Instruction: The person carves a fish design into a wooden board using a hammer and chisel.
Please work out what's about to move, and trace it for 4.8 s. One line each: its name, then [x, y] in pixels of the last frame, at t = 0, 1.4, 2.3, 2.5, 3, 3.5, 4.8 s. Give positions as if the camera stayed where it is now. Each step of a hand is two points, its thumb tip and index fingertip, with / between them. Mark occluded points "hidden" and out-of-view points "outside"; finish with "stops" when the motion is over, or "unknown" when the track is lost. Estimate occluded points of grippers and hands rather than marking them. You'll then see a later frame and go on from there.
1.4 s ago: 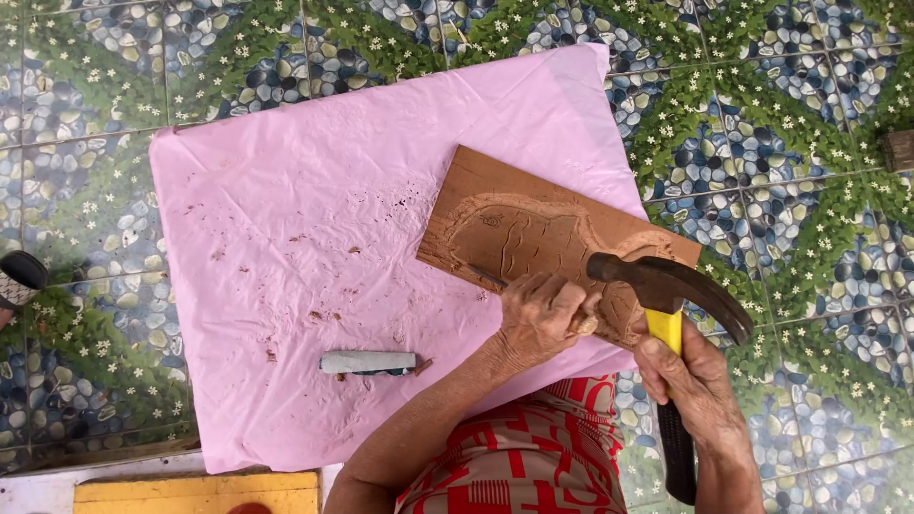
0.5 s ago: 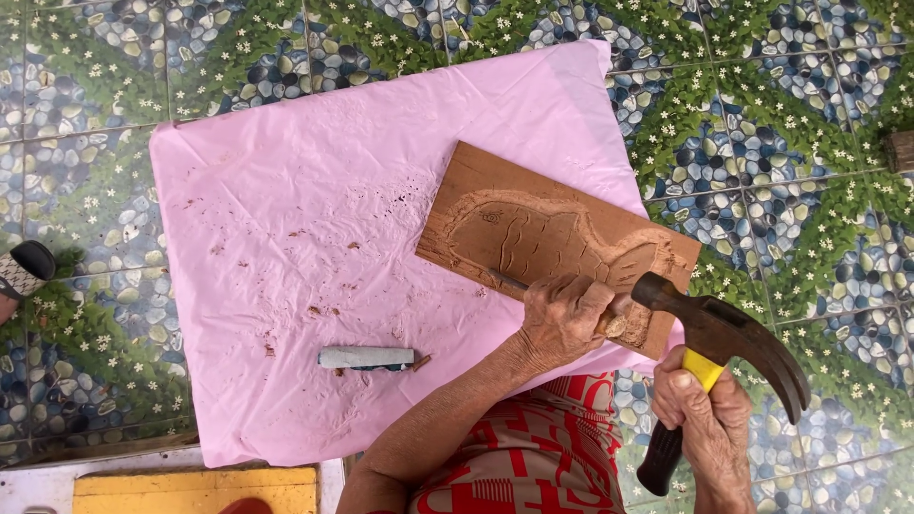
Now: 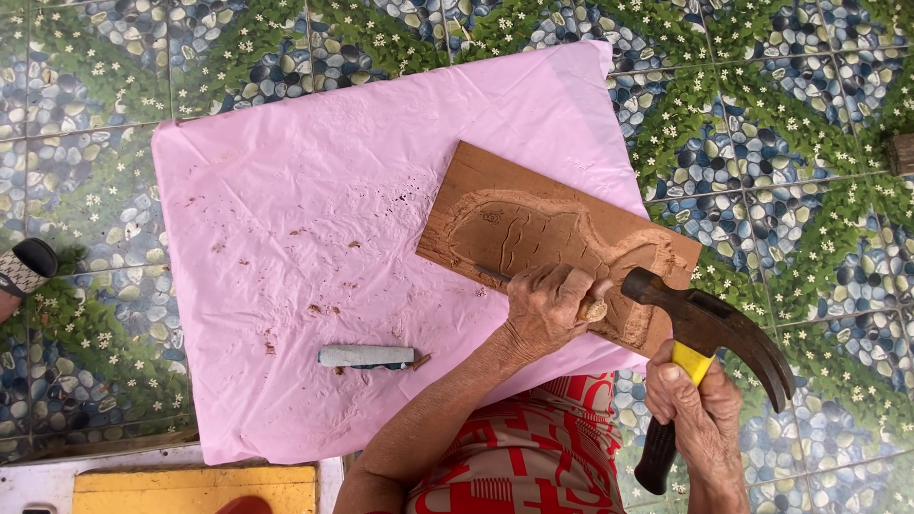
claw hammer with yellow and black handle: [693, 363] [708, 386] [741, 397] [653, 365] [669, 364] [692, 365] [727, 338]
wooden-handled chisel: [543, 291] [536, 287] [535, 284] [529, 283] [527, 279] [533, 280] [534, 256]
left hand: [608, 282]/[578, 292] [583, 271]/[569, 290] [589, 269]/[575, 284] [594, 268]/[575, 277] [590, 263]/[570, 276] [590, 268]/[569, 278] [583, 224]/[572, 235]
right hand: [665, 368]/[656, 360] [675, 393]/[667, 408] [710, 397]/[699, 408] [632, 377]/[622, 375] [648, 375]/[646, 397] [673, 375]/[664, 393] [707, 336]/[679, 357]

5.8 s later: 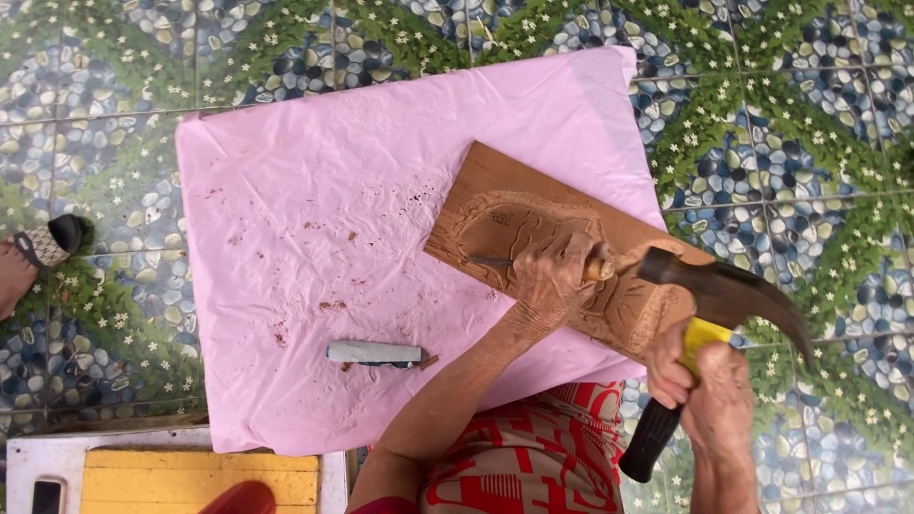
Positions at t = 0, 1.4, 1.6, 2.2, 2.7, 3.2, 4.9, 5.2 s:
claw hammer with yellow and black handle: [703, 340] [705, 360] [732, 367] [694, 348] [725, 346] [706, 348] [696, 339] [722, 339]
left hand: [605, 222]/[595, 221] [622, 256]/[594, 275] [621, 259]/[590, 263] [605, 245]/[584, 256] [564, 224]/[546, 229] [619, 261]/[597, 242] [609, 254]/[592, 242] [607, 235]/[587, 244]
right hand: [726, 357]/[673, 365] [733, 366]/[675, 379] [733, 367]/[686, 378] [722, 350]/[666, 366] [724, 345]/[665, 361] [732, 354]/[671, 360] [726, 341]/[670, 356] [746, 342]/[682, 354]

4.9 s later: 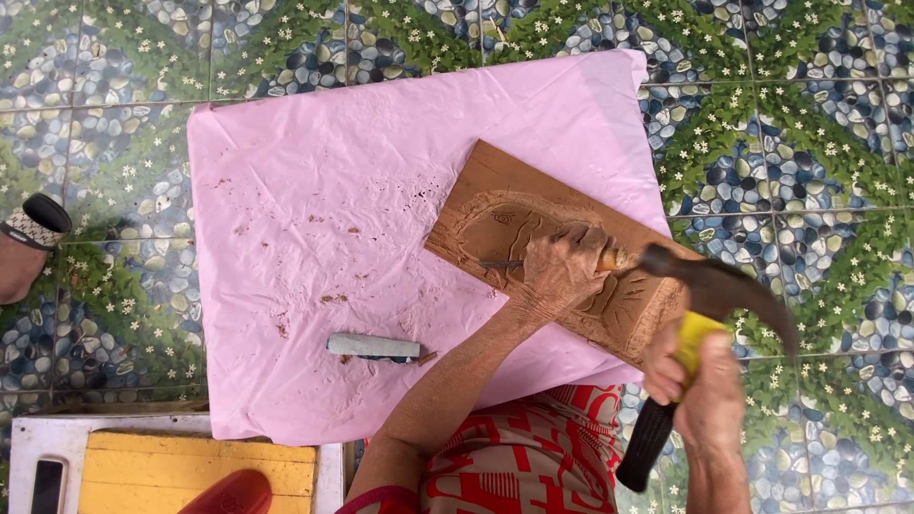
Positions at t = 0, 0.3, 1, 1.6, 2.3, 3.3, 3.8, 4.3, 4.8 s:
claw hammer with yellow and black handle: [697, 337] [723, 338] [692, 321] [742, 332] [696, 332] [684, 328] [698, 326] [718, 307] [749, 347]
wooden-handled chisel: [557, 261] [554, 259] [547, 251] [540, 251] [499, 197] [421, 225] [396, 274] [396, 261] [408, 231]
left hand: [614, 252]/[597, 239] [613, 233]/[592, 241] [591, 230]/[585, 232] [586, 233]/[575, 236] [542, 179]/[536, 191] [470, 198]/[454, 197] [438, 253]/[420, 237] [424, 252]/[422, 227] [464, 213]/[444, 196]
right hand: [727, 340]/[670, 354] [747, 341]/[683, 353] [723, 317]/[665, 339] [758, 332]/[695, 345] [728, 327]/[671, 348] [675, 334]/[660, 334] [674, 314]/[699, 290] [695, 293]/[699, 286] [720, 340]/[731, 325]

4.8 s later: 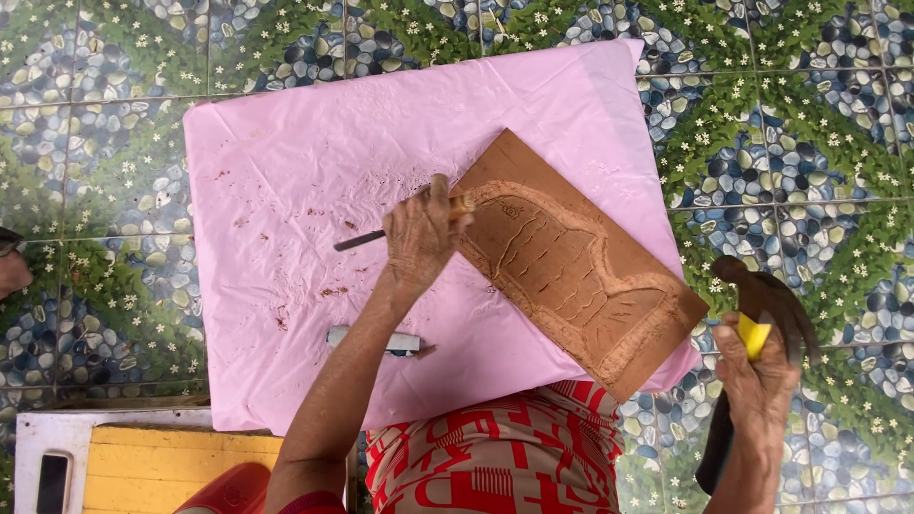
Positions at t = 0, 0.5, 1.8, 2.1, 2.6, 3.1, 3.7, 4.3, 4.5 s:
claw hammer with yellow and black handle: [751, 337] [636, 291] [637, 313] [699, 309] [755, 357] [734, 355] [677, 341] [714, 348] [714, 348]
wooden-handled chisel: [410, 224] [604, 314] [552, 267] [555, 260] [558, 256] [557, 256] [552, 254] [558, 268] [558, 271]
left hand: [465, 206]/[445, 189] [664, 329]/[653, 311] [618, 254]/[582, 265] [607, 232]/[581, 263] [605, 227]/[587, 256] [602, 228]/[587, 255] [609, 253]/[585, 254] [609, 254]/[605, 264] [617, 270]/[599, 269]
right hand: [722, 331]/[734, 316] [637, 308]/[636, 316] [635, 332]/[617, 329] [676, 337]/[662, 322] [694, 369]/[692, 366] [676, 367]/[677, 365] [647, 368]/[648, 362] [673, 365]/[674, 351] [672, 368]/[673, 355]

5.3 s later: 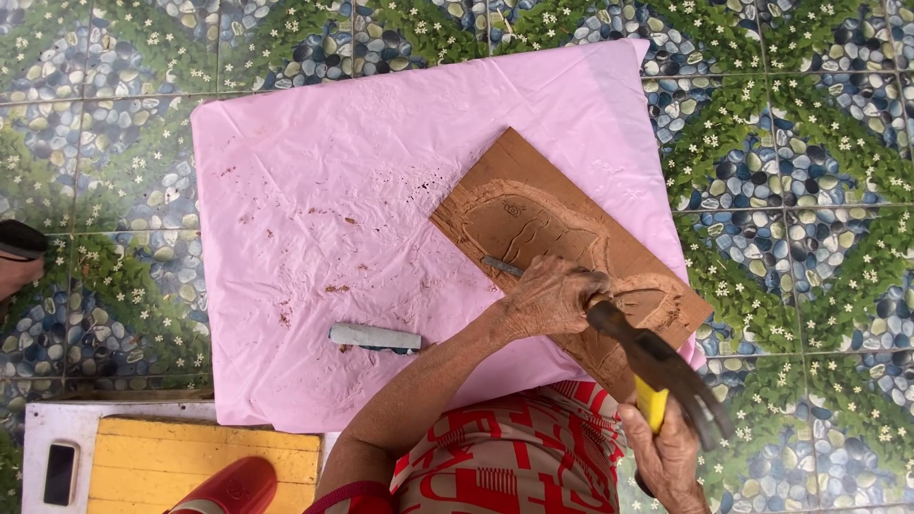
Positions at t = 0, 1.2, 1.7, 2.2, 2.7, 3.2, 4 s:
claw hammer with yellow and black handle: [651, 400] [652, 402] [650, 405] [671, 408] [710, 404] [711, 364] [766, 324]
wooden-handled chisel: [548, 286] [552, 283] [550, 283] [551, 283] [542, 271] [418, 221] [416, 209]
wooden board with fish carving: [570, 264] [570, 264] [570, 264] [570, 264] [570, 264] [571, 263] [586, 242]
left hand: [523, 297]/[524, 303] [546, 304]/[564, 286] [618, 299]/[596, 301] [597, 308]/[587, 283] [603, 280]/[585, 279] [464, 205]/[449, 193] [454, 196]/[441, 192]
right hand: [632, 415]/[658, 387] [631, 417]/[639, 403] [641, 415]/[642, 419] [641, 410]/[639, 408] [678, 399]/[673, 403] [678, 370]/[691, 368] [710, 332]/[724, 330]

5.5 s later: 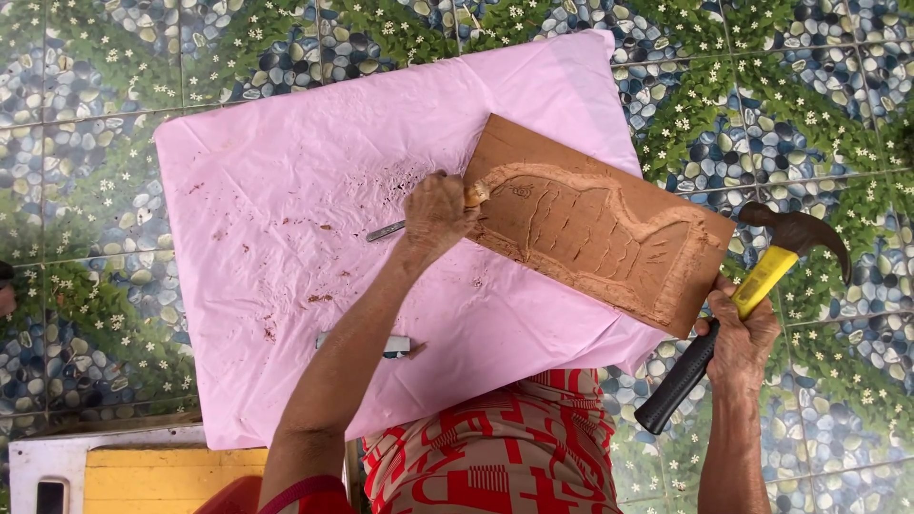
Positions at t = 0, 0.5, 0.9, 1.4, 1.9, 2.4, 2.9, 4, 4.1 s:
claw hammer with yellow and black handle: [756, 288] [734, 170] [638, 91] [634, 77] [612, 38] [620, 17] outside [732, 226] [736, 231]
wooden-handled chisel: [430, 213] [194, 255] [161, 287] [149, 285] [155, 292] [161, 282] [169, 236] [429, 209] [445, 203]
pink tablecloth: [400, 237] [400, 237] [410, 249] [408, 251] [404, 260] [408, 259] [417, 243] [396, 244] [396, 244]
left hand: [474, 197]/[454, 194] [227, 217]/[216, 231] [194, 273]/[186, 287] [183, 271]/[177, 280] [187, 276]/[180, 269] [166, 271]/[170, 293] [168, 227]/[175, 245] [458, 201]/[455, 164] [477, 200]/[468, 158]
right hand: [713, 291]/[730, 291] [699, 187]/[708, 179] [620, 114]/[630, 108] [622, 107]/[637, 98] [586, 47]/[618, 66] [604, 43]/[625, 43] [625, 15]/[653, 18] [703, 233]/[728, 232] [708, 238]/[730, 247]

